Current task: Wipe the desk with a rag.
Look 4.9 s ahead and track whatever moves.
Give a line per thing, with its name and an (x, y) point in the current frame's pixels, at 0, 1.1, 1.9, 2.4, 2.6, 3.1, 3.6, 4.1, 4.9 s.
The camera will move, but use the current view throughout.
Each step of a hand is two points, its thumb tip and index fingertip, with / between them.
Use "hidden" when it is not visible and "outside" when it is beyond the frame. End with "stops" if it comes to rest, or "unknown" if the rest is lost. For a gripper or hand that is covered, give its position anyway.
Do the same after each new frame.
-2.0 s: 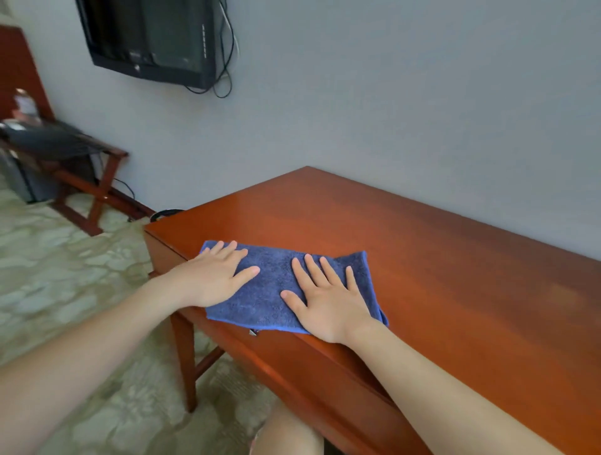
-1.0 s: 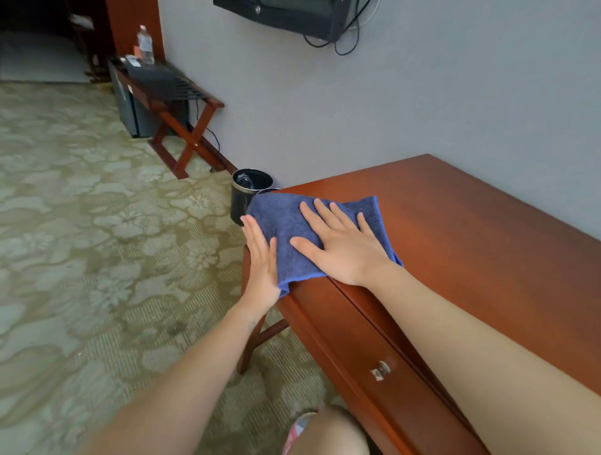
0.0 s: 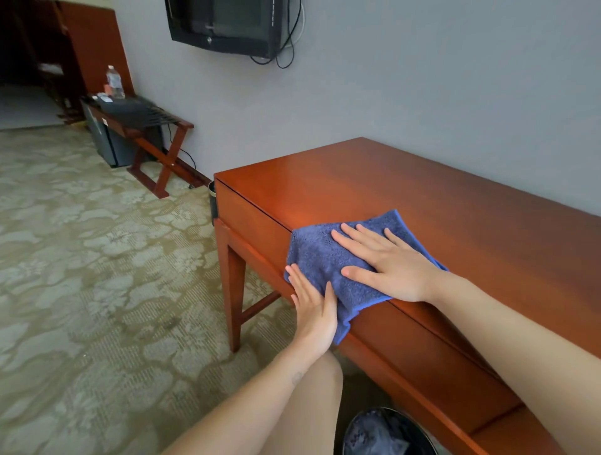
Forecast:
blue rag: (343, 263) (534, 410) outside outside outside hidden outside outside (356, 354)
left hand: (328, 275)/(292, 259) (500, 440)/(420, 370) outside/(461, 442) outside outside outside outside outside (292, 326)/(305, 306)
right hand: (343, 269)/(332, 230) (545, 441)/(523, 355) outside outside outside unknown

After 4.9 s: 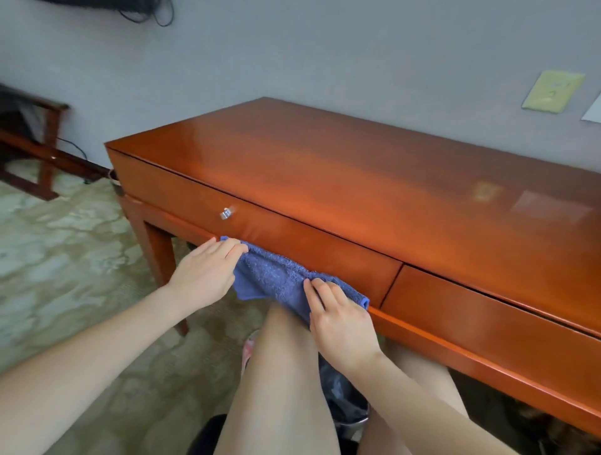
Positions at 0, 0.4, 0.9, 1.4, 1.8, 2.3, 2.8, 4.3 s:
blue rag: (286, 280) (209, 244) (148, 220) (172, 237) (233, 263) (321, 304) (453, 366) (575, 432)
left hand: (224, 271)/(235, 254) (154, 250)/(167, 226) (112, 212)/(116, 197) (168, 247)/(158, 227) (209, 269)/(190, 236) (293, 316)/(273, 273) (428, 385)/(398, 323) (552, 434)/(518, 361)
right hand: (319, 318)/(313, 286) (242, 291)/(235, 257) (163, 234)/(155, 212) (195, 254)/(169, 234) (278, 285)/(250, 258) (388, 332)/(349, 305) (536, 432)/(495, 377) outside

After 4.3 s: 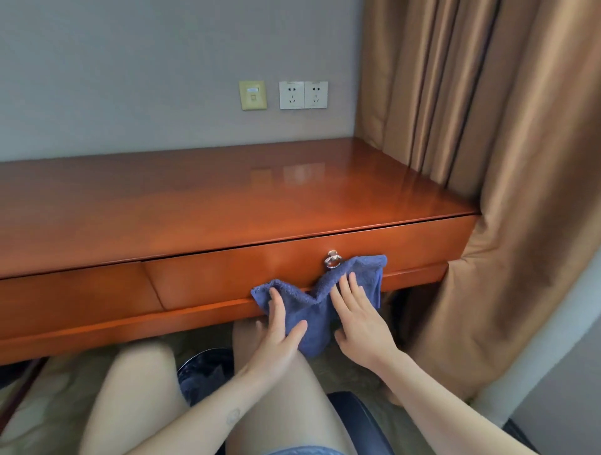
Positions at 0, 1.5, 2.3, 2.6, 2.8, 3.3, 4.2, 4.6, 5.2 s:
blue rag: (317, 306) (136, 229) outside outside outside outside outside outside (55, 163)
left hand: (300, 316)/(270, 283) (94, 227)/(83, 211) outside outside outside outside outside outside (47, 161)/(38, 156)
right hand: (343, 330)/(333, 282) (143, 231)/(154, 203) outside outside outside outside outside outside (54, 161)/(62, 154)

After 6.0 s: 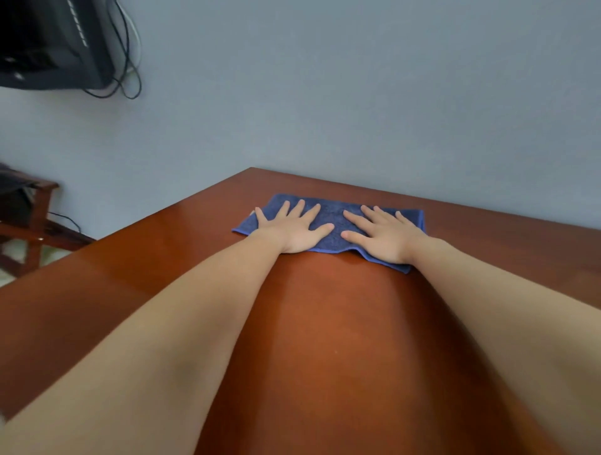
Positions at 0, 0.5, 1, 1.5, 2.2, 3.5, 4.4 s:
blue rag: (332, 225) (325, 301) outside outside (515, 329) (518, 255) outside
left hand: (331, 224)/(318, 203) (320, 305)/(301, 262) outside/(302, 372) outside/(457, 450) (516, 332)/(494, 276) (504, 247)/(492, 225) outside
right hand: (343, 233)/(344, 211) (339, 323)/(340, 274) outside/(371, 408) outside (545, 342)/(527, 290) (546, 260)/(538, 234) outside

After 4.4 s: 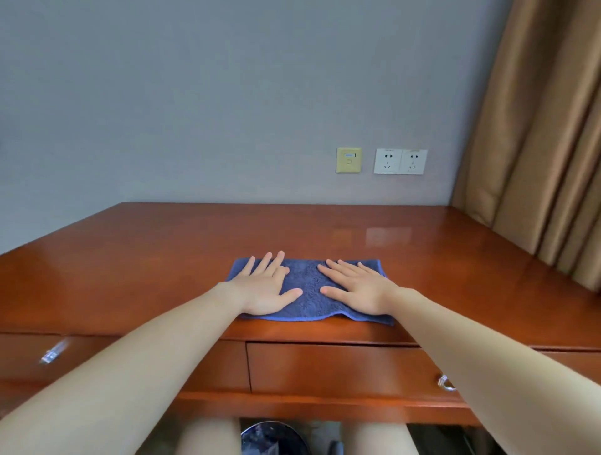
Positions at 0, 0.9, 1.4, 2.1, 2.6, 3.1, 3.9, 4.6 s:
blue rag: (310, 290) (373, 288) (363, 241) (356, 214) (371, 227) (394, 264) (475, 303) (486, 302)
left hand: (300, 288)/(289, 263) (372, 284)/(359, 256) (361, 236)/(351, 221) (353, 209)/(344, 201) (369, 224)/(360, 213) (394, 263)/(379, 243) (486, 303)/(455, 271) (428, 324)/(425, 301)
right hand: (322, 289)/(318, 264) (390, 281)/(387, 261) (373, 235)/(371, 223) (363, 208)/(362, 201) (380, 223)/(379, 214) (408, 260)/(404, 244) (498, 300)/(485, 275) (545, 353)/(543, 326)

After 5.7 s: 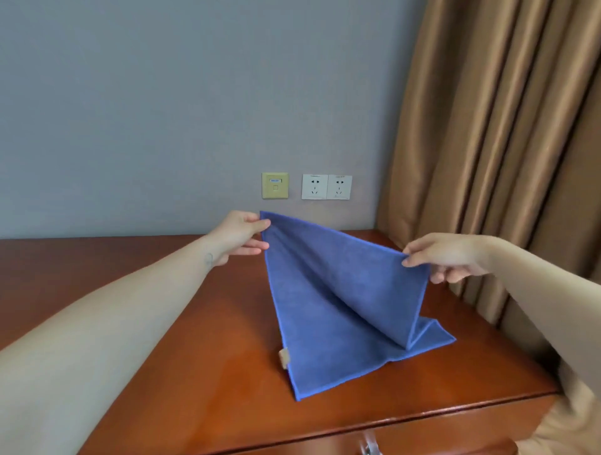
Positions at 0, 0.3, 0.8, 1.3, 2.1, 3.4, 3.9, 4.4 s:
blue rag: (343, 300) (306, 210) (272, 282) (270, 309) (275, 293) (285, 278) (307, 290) (308, 289)
left hand: (269, 220)/(273, 222) (247, 140)/(249, 140) unknown
right hand: (407, 267)/(405, 271) (379, 167)/(382, 163) (348, 288)/(345, 287) (338, 317)/(336, 320) (320, 270)/(320, 269) (290, 274)/(285, 260) (337, 285)/(339, 291) (334, 290)/(345, 295)

